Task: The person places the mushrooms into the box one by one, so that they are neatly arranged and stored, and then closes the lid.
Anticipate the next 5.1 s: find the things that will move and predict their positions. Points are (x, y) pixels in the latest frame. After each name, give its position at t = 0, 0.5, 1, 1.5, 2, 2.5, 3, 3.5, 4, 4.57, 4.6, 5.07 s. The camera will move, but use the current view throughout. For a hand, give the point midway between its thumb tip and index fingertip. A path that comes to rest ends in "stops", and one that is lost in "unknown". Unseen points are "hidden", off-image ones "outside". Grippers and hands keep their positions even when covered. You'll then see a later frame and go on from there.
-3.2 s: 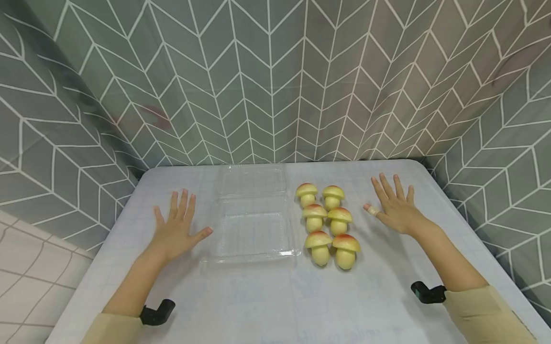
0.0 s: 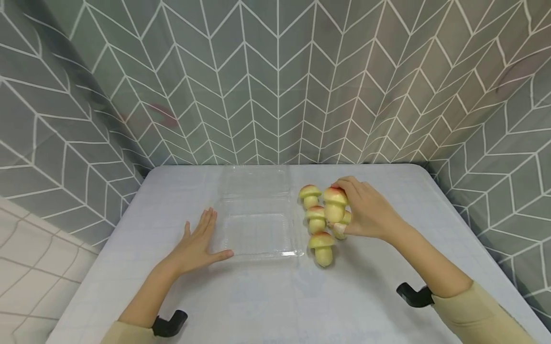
yellow toy mushroom with red-tipped cap: (335, 204) (302, 192) (271, 199) (246, 209) (239, 225) (234, 224) (235, 219) stops
right hand: (333, 207) (298, 195) (266, 201) (240, 212) (236, 229) (230, 226) (231, 217) (251, 212) (278, 212) (302, 222) (303, 223) (315, 238)

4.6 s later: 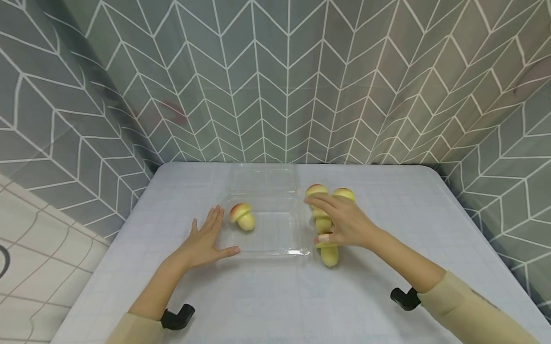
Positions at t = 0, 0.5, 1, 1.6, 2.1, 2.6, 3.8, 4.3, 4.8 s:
yellow toy mushroom with red-tipped cap: (329, 249) (329, 249) (329, 249) (326, 245) (322, 230) (306, 221) (259, 229) (245, 241) (242, 242)
right hand: (310, 222) (322, 237) (324, 252) (323, 249) (321, 232) (304, 224) (255, 233) (242, 242) (238, 241)

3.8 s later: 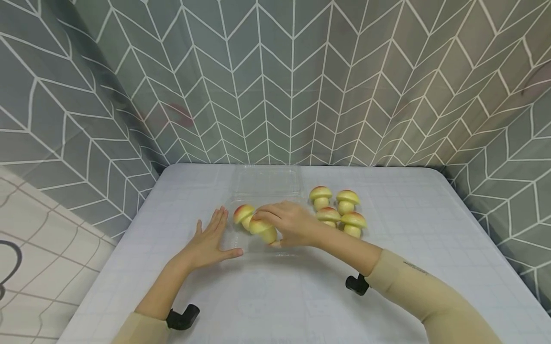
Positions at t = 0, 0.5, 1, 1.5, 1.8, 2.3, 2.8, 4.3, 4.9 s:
yellow toy mushroom with red-tipped cap: (263, 229) (249, 241) (246, 243) (246, 238) stops
right hand: (259, 233) (247, 243) (243, 242) (243, 242) (253, 237) (272, 227) (292, 223) (349, 220) (350, 226)

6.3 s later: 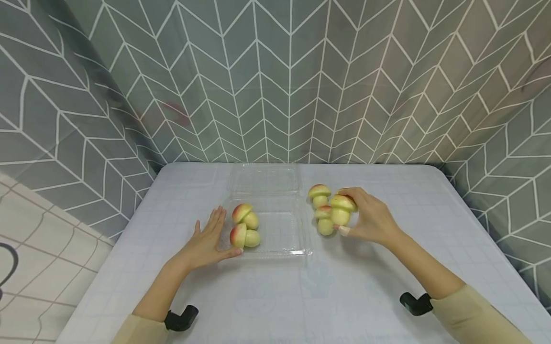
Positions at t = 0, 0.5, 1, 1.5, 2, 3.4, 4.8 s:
yellow toy mushroom with red-tipped cap: (342, 210) (320, 205) (298, 204) (280, 205) (269, 212) stops
right hand: (338, 212) (316, 208) (293, 206) (274, 208) (264, 215) (265, 218) (316, 214)

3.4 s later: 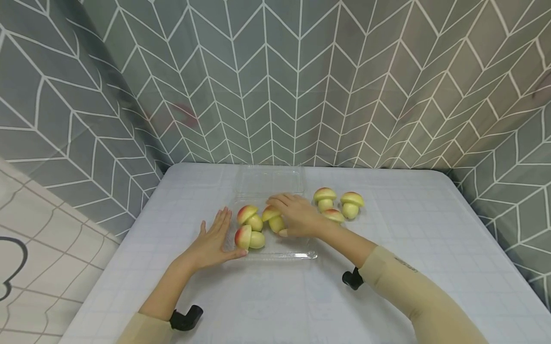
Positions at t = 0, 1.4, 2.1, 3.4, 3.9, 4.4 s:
yellow toy mushroom with red-tipped cap: (333, 218) (333, 218) (333, 218) (328, 214) (318, 213) (305, 215)
right hand: (270, 219) (322, 217) (327, 227) (325, 219) (316, 216) (302, 218)

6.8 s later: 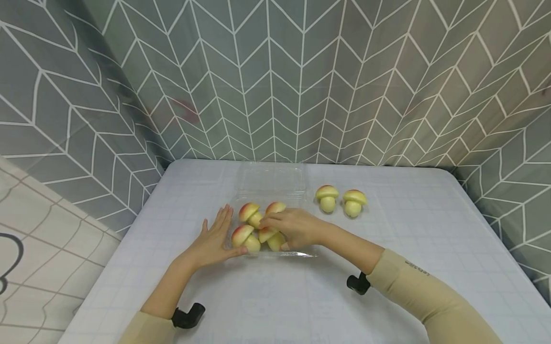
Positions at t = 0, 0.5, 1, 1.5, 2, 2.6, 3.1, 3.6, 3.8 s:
right hand: (270, 239) (276, 228) (296, 214) (319, 204) (335, 200) (349, 197) (352, 201) (351, 207) (351, 208)

